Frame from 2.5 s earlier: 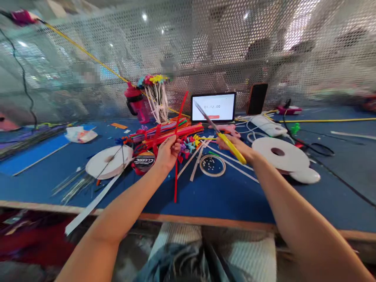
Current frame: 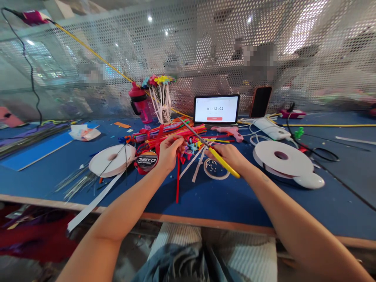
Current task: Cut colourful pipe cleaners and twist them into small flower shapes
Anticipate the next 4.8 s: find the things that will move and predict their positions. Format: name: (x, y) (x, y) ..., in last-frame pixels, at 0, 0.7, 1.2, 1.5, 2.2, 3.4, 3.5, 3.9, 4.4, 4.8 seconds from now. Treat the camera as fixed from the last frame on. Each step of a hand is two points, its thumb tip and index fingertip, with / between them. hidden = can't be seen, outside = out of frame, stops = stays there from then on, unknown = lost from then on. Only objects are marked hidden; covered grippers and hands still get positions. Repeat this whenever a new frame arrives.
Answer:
scissors with yellow and red handles: (209, 148) (236, 144) (243, 146) stops
red pipe cleaner: (183, 144) (188, 144) (187, 142) (187, 140) (206, 136) (201, 148) (201, 148) (201, 149) (201, 155) (200, 158)
left hand: (184, 140)/(183, 139) (186, 147)/(190, 145) (185, 144)/(189, 143) (185, 143)/(189, 141) (209, 159)/(207, 158) (197, 153)/(197, 155) (197, 153)/(197, 155) (198, 155)/(200, 156) (201, 158)/(200, 161) (200, 152)/(197, 155)
right hand: (205, 151)/(215, 158) (235, 148)/(245, 146) (217, 138)/(217, 140) (215, 133)/(214, 133) (205, 146)/(206, 147) (204, 146)/(203, 148) (205, 144)/(205, 148) (203, 148)/(205, 152) (201, 151)/(202, 155) (204, 149)/(203, 150)

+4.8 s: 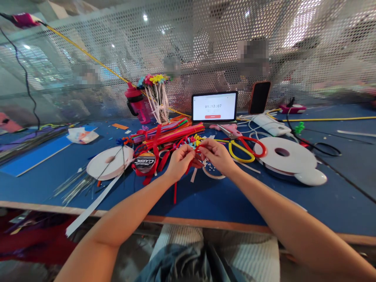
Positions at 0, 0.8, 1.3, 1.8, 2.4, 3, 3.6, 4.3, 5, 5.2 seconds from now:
left hand: (197, 152)/(194, 155) (198, 153)/(195, 156) (201, 155)/(199, 157) (202, 157)/(200, 160) (200, 155)/(197, 158) (194, 160)/(196, 160) (195, 157)/(195, 159) (197, 159)/(195, 161) (198, 159)/(196, 162) (199, 156)/(196, 161)
right hand: (200, 148)/(200, 149) (199, 150)/(199, 152) (200, 149)/(201, 152) (202, 143)/(203, 154) (198, 154)/(199, 153) (200, 154)/(199, 157) (200, 152)/(199, 159) (200, 152)/(200, 160) stops

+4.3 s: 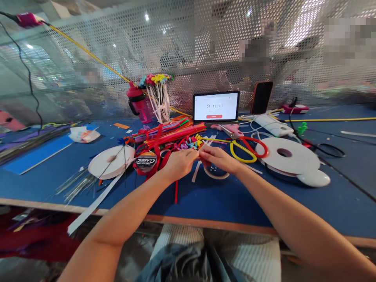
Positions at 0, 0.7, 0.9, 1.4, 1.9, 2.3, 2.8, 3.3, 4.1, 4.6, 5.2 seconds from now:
red pipe cleaner: (201, 157) (201, 156) (194, 163) (201, 157) (200, 155) (194, 162) (197, 166) (200, 158) (199, 157) (197, 162) (195, 156)
left hand: (198, 159)/(196, 161) (200, 159)/(197, 162) (201, 156)/(197, 161) (199, 160)/(197, 162) (198, 158)/(198, 161) (200, 156)/(196, 161) (201, 162)/(200, 167) (204, 155)/(200, 156) (205, 160)/(203, 161) (202, 158)/(201, 161) (196, 149)/(194, 154)
right hand: (202, 152)/(201, 160) (201, 153)/(204, 161) (204, 154)/(204, 158) (201, 153)/(204, 160) (205, 150)/(205, 159) (204, 154)/(204, 159) (206, 160)/(204, 160) (206, 142)/(207, 152) (205, 152)/(209, 157) (204, 159)/(208, 161) (199, 154)/(198, 148)

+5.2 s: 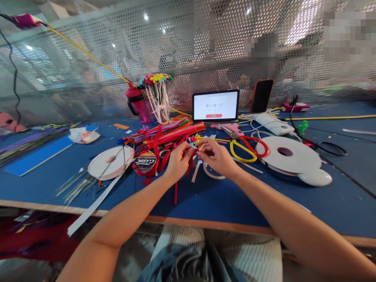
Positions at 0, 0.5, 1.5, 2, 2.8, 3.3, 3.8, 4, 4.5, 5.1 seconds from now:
red pipe cleaner: (194, 156) (194, 159) (198, 151) (202, 158) (202, 158) (199, 153) (194, 148) (194, 149) (194, 153) (195, 156)
left hand: (195, 149)/(194, 154) (198, 152)/(196, 159) (200, 153)/(197, 157) (203, 158)/(199, 161) (204, 157)/(202, 162) (200, 153)/(199, 153) (194, 148)/(192, 148) (196, 150)/(194, 149) (197, 154)/(198, 154) (197, 157)/(202, 160)
right hand: (198, 154)/(198, 148) (199, 158)/(200, 159) (202, 151)/(200, 148) (202, 153)/(203, 153) (204, 151)/(204, 154) (205, 143)/(199, 150) (200, 150)/(200, 153) (200, 152)/(200, 152) (203, 151)/(200, 153) (203, 155)/(199, 156)

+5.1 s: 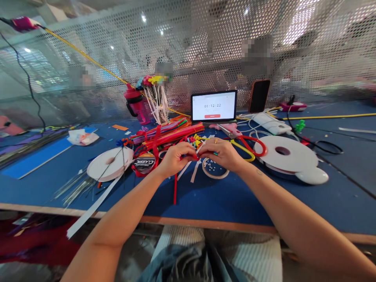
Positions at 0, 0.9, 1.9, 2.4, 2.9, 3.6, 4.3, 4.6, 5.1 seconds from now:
scissors with yellow and red handles: (239, 143) (239, 143) (224, 132) (216, 137) (205, 151) (199, 155) (199, 153) (200, 153) (202, 152)
red pipe cleaner: (194, 157) (194, 147) (181, 142) (175, 134) (172, 131) (174, 139) stops
left hand: (196, 158)/(200, 160) (193, 151)/(191, 149) (181, 141)/(181, 141) (174, 137)/(174, 137) (171, 133)/(169, 135) (172, 136)/(171, 136) (176, 137)/(175, 138) (176, 137)/(175, 139) (171, 132)/(175, 135)
right hand: (201, 155)/(197, 156) (215, 143)/(216, 140) (221, 136)/(223, 141) (206, 147)/(209, 146) (197, 161)/(202, 162) (194, 159)/(204, 163) (198, 162)/(203, 162) (197, 159)/(204, 162) (197, 156)/(204, 157)

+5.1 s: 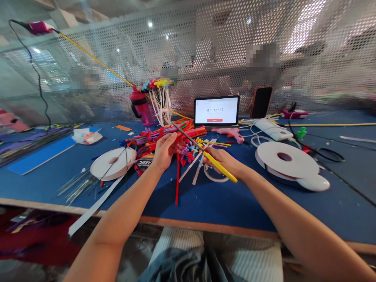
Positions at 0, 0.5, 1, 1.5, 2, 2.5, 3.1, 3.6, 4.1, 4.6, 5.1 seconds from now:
scissors with yellow and red handles: (206, 154) (205, 156) (205, 157) (220, 140) (231, 150) (234, 152) stops
red pipe cleaner: (177, 142) (178, 144) (179, 144) (184, 146) (191, 156) (203, 160) (201, 158) (200, 157) (201, 160) (197, 161) (197, 152)
left hand: (175, 134)/(179, 138) (181, 140)/(180, 142) (181, 141)/(181, 143) (188, 147)/(190, 144) (197, 159)/(196, 156) (196, 166)/(200, 163) (196, 166)/(200, 163) (196, 162)/(201, 159) (197, 166)/(201, 162) (199, 162)/(201, 156) (200, 157)/(199, 149)
right hand: (200, 159)/(206, 160) (201, 163)/(207, 161) (200, 162)/(207, 162) (217, 143)/(223, 149) (226, 148)/(236, 148) (202, 156)/(208, 166) (203, 158)/(205, 162) (204, 155)/(210, 161) (201, 156)/(208, 161) stops

